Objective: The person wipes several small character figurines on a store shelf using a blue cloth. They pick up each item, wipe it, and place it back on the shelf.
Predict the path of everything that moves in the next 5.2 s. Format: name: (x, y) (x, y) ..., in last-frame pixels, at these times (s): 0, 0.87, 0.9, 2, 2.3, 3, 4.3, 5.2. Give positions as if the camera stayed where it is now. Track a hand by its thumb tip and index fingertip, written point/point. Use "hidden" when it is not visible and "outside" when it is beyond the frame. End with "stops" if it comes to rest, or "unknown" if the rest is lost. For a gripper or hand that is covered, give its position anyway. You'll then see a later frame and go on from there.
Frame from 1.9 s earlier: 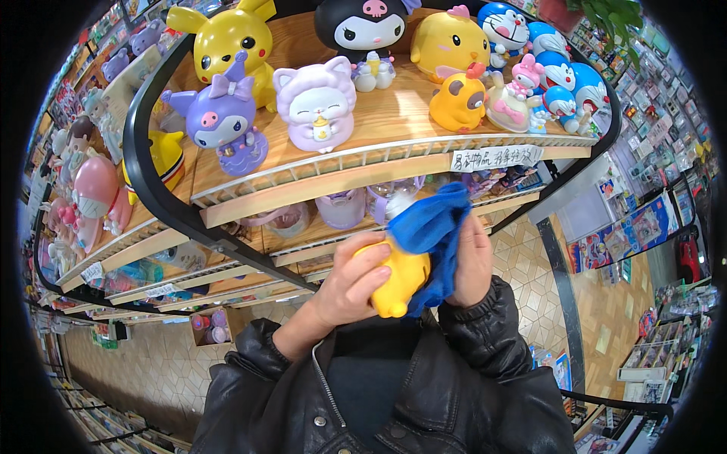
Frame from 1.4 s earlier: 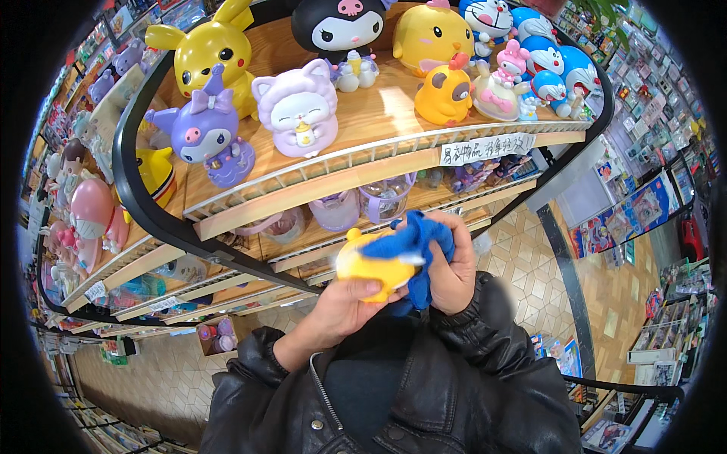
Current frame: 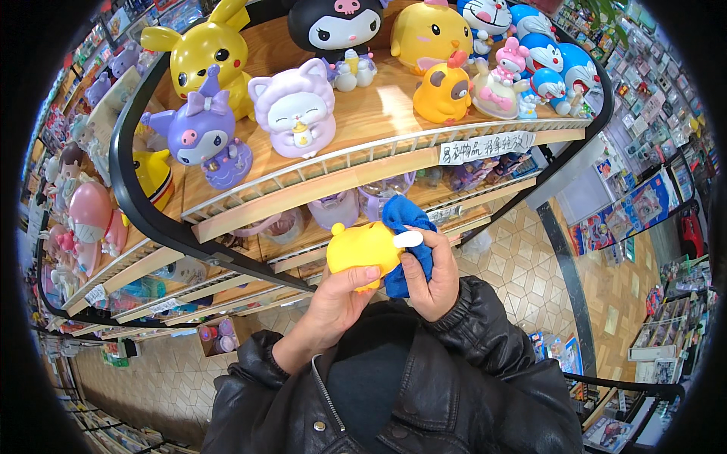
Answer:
yellow rabbit figurine with white ears: (366, 253) (383, 230) (382, 229) (420, 245) (419, 246) (421, 247) (394, 279) (384, 243)
blue cloth: (408, 241) (360, 256) (361, 255) (408, 294) (408, 294) (407, 296) (418, 262) (396, 273)
left hand: (373, 270)/(371, 235) (341, 234)/(385, 232) (341, 235)/(384, 233) (365, 251)/(385, 231) (364, 248)/(386, 232) (366, 249)/(389, 232) (402, 303)/(395, 240) (398, 278)/(361, 217)
right hand: (401, 257)/(406, 231) (376, 276)/(370, 254) (373, 274)/(365, 254) (440, 219)/(405, 225) (438, 221)/(402, 227) (443, 220)/(411, 223) (409, 223)/(395, 218) (388, 303)/(376, 285)

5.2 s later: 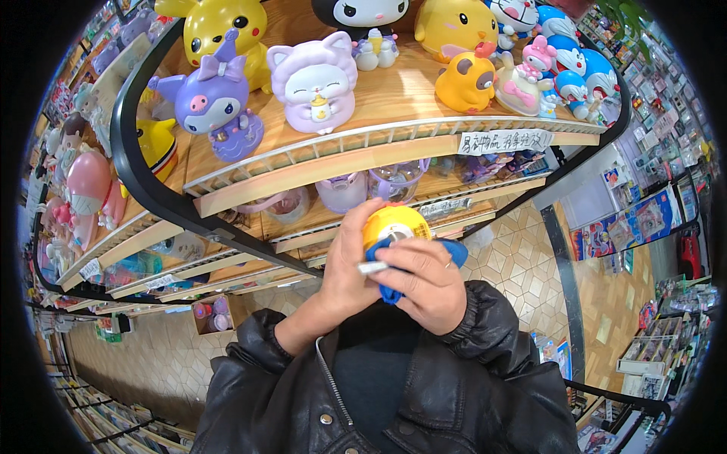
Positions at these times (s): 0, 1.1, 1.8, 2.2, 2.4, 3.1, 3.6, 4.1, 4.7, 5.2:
yellow rabbit figurine with white ears: (395, 229) (400, 269) (322, 227) (326, 228) (326, 225) (348, 182) (409, 158) (398, 72) (396, 80) (396, 80)
blue cloth: (407, 261) (429, 307) (418, 102) (396, 104) (391, 116) (469, 142) (461, 233) (439, 117) (486, 123) (488, 114)
left hand: (406, 266)/(374, 200) (412, 312)/(400, 225) (305, 242)/(318, 184) (307, 242)/(323, 182) (308, 238)/(324, 181) (298, 165)/(369, 158) (372, 129)/(417, 144) (355, 173)/(378, 176) (347, 185)/(357, 185) (348, 191)/(358, 193)
right hand: (396, 291)/(387, 272) (412, 243)/(391, 235) (410, 55)/(418, 15) (402, 102)/(384, 86) (407, 111)/(381, 104) (521, 118)/(495, 115) (445, 198)/(442, 170) (421, 41)/(422, 39) (484, 50)/(481, 37) (480, 48)/(482, 52)

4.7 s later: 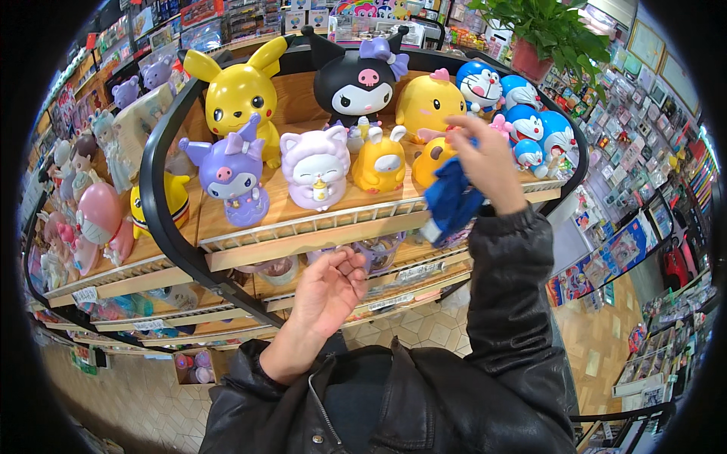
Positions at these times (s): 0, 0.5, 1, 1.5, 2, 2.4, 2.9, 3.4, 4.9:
blue cloth: (452, 197) (456, 187) (474, 204) (443, 243) (417, 149) (415, 166) (410, 150) (414, 176) (447, 307)
small yellow chicken figurine with red comb: (433, 162) (432, 164) (452, 158) (371, 287) (357, 287) (363, 286) (362, 285) (364, 292) (410, 303)
left hand: (339, 253)/(347, 253) (339, 258)/(347, 259) (356, 251)/(384, 246) (338, 255)/(382, 250) (322, 255)/(371, 253) (332, 254)/(378, 254) (328, 252)/(374, 251) (327, 258)/(376, 254) (424, 332)/(415, 290)
right hand: (451, 135)/(449, 122) (449, 128)/(452, 132) (492, 138)/(488, 137) (465, 178)/(457, 179) (427, 169)/(413, 149) (437, 182)/(414, 171) (431, 176)/(411, 154) (437, 187)/(425, 185) (454, 281)/(450, 263)

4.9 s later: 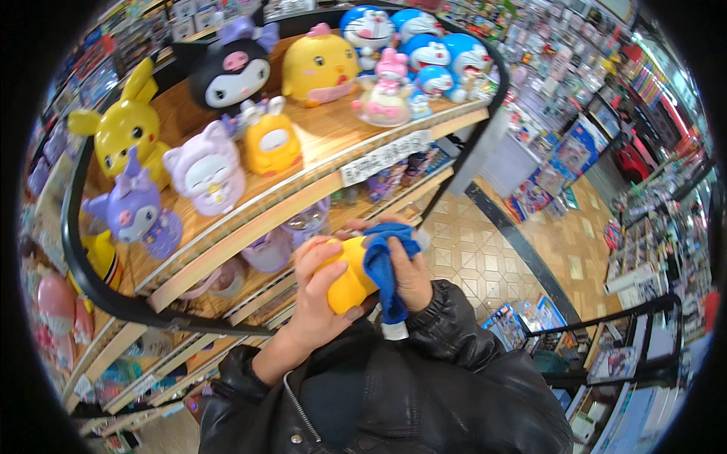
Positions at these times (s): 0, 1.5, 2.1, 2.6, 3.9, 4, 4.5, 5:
blue cloth: (387, 267) (399, 254) (403, 235) (433, 226) (399, 284) (398, 278) (387, 312) (398, 266)
small yellow chicken figurine with red comb: (348, 275) (355, 252) (393, 265) (402, 232) (360, 317) (359, 315) (353, 279) (359, 272)
left hand: (375, 299)/(341, 263) (373, 281)/(345, 221) (408, 271)/(385, 209) (417, 255)/(373, 198) (380, 322)/(332, 298) (381, 320)/(328, 296) (393, 300)/(339, 252) (394, 283)/(360, 239)
right hand: (385, 238)/(377, 219) (394, 249)/(413, 203) (397, 227)/(401, 189) (440, 192)/(420, 196) (400, 244)/(365, 254) (399, 240)/(365, 254) (372, 307)/(360, 293) (384, 297)/(377, 280)

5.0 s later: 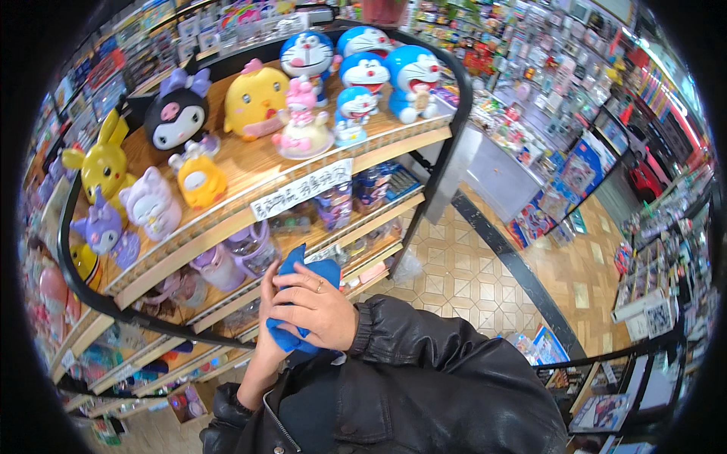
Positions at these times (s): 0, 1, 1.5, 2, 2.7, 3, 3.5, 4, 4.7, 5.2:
blue cloth: (300, 301) (334, 295) (364, 269) (336, 282) (340, 288) (335, 298) (332, 289) (332, 297) (303, 306) (364, 304)
small yellow chicken figurine with red comb: (272, 301) (284, 289) (293, 294) (311, 305) (311, 312) (292, 302) (286, 296) (272, 295) (270, 301) (302, 302)
left hand: (313, 315)/(282, 269) (276, 297)/(282, 271) (261, 285)/(310, 276) (280, 290)/(322, 291) (283, 291)/(328, 310) (262, 284)/(315, 308) (255, 281)/(298, 285) (249, 298)/(270, 288) (258, 301)/(272, 293) (273, 294)/(308, 291)
right hand: (287, 328)/(270, 311) (330, 282)/(328, 265) (410, 243)/(371, 234) (346, 274)/(326, 249) (325, 290)/(334, 263) (322, 306)/(317, 270) (321, 299)/(333, 245) (313, 303)/(321, 259) (303, 313)/(299, 281) (353, 299)/(353, 276)

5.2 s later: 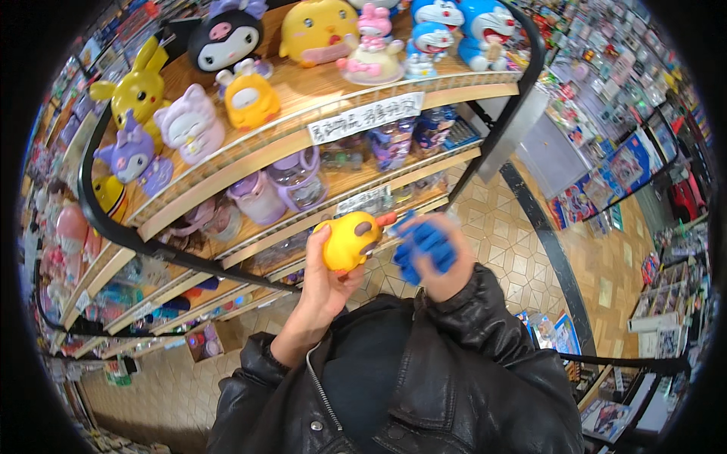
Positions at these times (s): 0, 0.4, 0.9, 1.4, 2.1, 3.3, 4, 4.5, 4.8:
blue cloth: (423, 247) (387, 266) (384, 258) (390, 248) (386, 245) (405, 240) (402, 247) (406, 251) (408, 253)
small yellow chicken figurine with red comb: (351, 239) (354, 241) (332, 229) (352, 240) (351, 245) (364, 255) (363, 257) stops
left hand: (320, 228)/(358, 229) (326, 229)/(368, 226) (304, 222)/(348, 207) (328, 225)/(373, 223) (324, 225)/(371, 215) (338, 235)/(371, 233) (343, 233)/(376, 238) (343, 239)/(368, 239) (346, 239)/(371, 240)
right hand: (411, 240)/(415, 215) (381, 271)/(376, 225) (391, 263)/(375, 237) (390, 253)/(382, 207) (390, 260)/(373, 221) (398, 245)/(391, 225) (405, 262)/(387, 221) (416, 266)/(392, 236) (412, 266)/(395, 237)

